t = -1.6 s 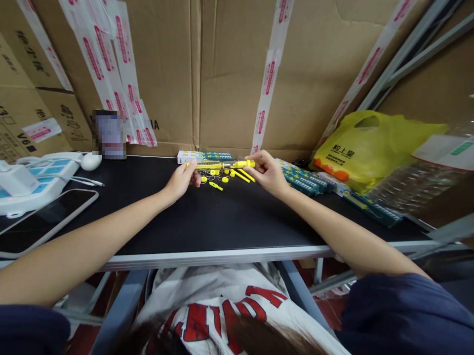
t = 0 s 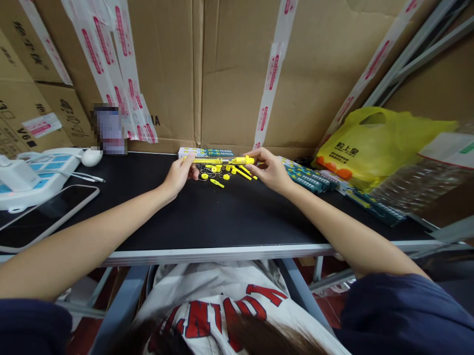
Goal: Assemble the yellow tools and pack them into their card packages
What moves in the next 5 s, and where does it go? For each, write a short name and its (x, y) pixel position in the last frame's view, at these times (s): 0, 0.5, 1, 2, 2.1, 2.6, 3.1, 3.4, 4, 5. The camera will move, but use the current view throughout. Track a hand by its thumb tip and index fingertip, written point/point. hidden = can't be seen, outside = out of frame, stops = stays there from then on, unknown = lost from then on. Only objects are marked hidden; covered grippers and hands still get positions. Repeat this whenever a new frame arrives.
right hand: (244, 166)/(246, 159) (244, 166)/(247, 162) (244, 165)/(245, 159) (243, 169)/(247, 162) (243, 169)/(246, 161) (243, 172)/(248, 162) (243, 169)/(246, 161) (239, 175)/(246, 165) (243, 170)/(248, 164) (243, 170)/(245, 162)

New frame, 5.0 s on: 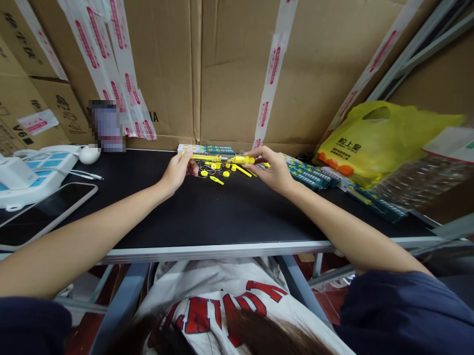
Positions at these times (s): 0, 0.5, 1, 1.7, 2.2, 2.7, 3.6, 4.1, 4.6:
yellow tool with clear barrel: (217, 158) (217, 159) (217, 159) (217, 159) (217, 159) (217, 159) (216, 160) (203, 183) (201, 183)
left hand: (194, 145)/(193, 162) (192, 147)/(194, 161) (194, 145)/(192, 161) (194, 143)/(192, 162) (196, 144)/(195, 160) (195, 145)/(194, 161) (193, 149)/(192, 153) (222, 188)/(229, 169) (222, 186)/(231, 174)
right hand: (242, 166)/(245, 159) (243, 168)/(245, 161) (240, 171)/(245, 162) (242, 169)/(245, 160) (242, 169)/(246, 160) (241, 169)/(246, 160) (242, 168)/(246, 161) (228, 186)/(235, 177) (230, 184)/(233, 178)

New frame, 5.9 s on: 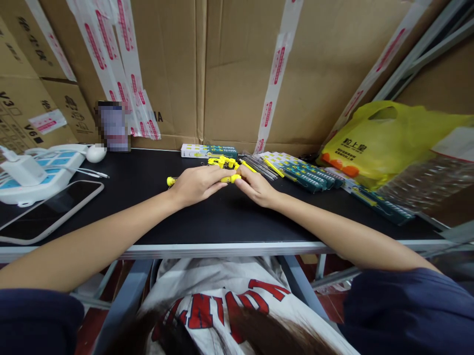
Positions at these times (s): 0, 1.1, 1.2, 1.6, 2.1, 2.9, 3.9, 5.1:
left hand: (224, 184)/(233, 174) (225, 186)/(232, 175) (224, 185)/(231, 175) (224, 183)/(230, 174) (231, 187)/(224, 177) (227, 187)/(220, 180) (229, 185)/(223, 176) (228, 188)/(220, 180)

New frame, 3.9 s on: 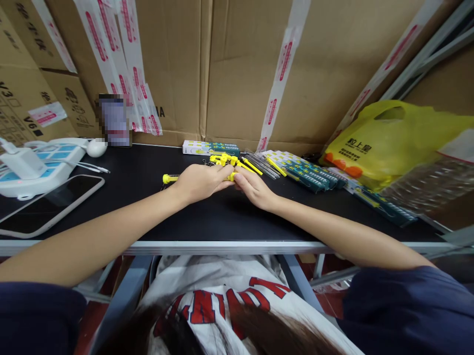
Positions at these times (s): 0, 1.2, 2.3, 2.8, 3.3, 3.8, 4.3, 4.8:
right hand: (236, 175)/(237, 185) (233, 185)/(240, 182) (232, 187)/(240, 183) (232, 184)/(239, 186) (235, 181)/(241, 187) (234, 179)/(237, 182) (230, 185)/(233, 180) (230, 186)/(234, 181)

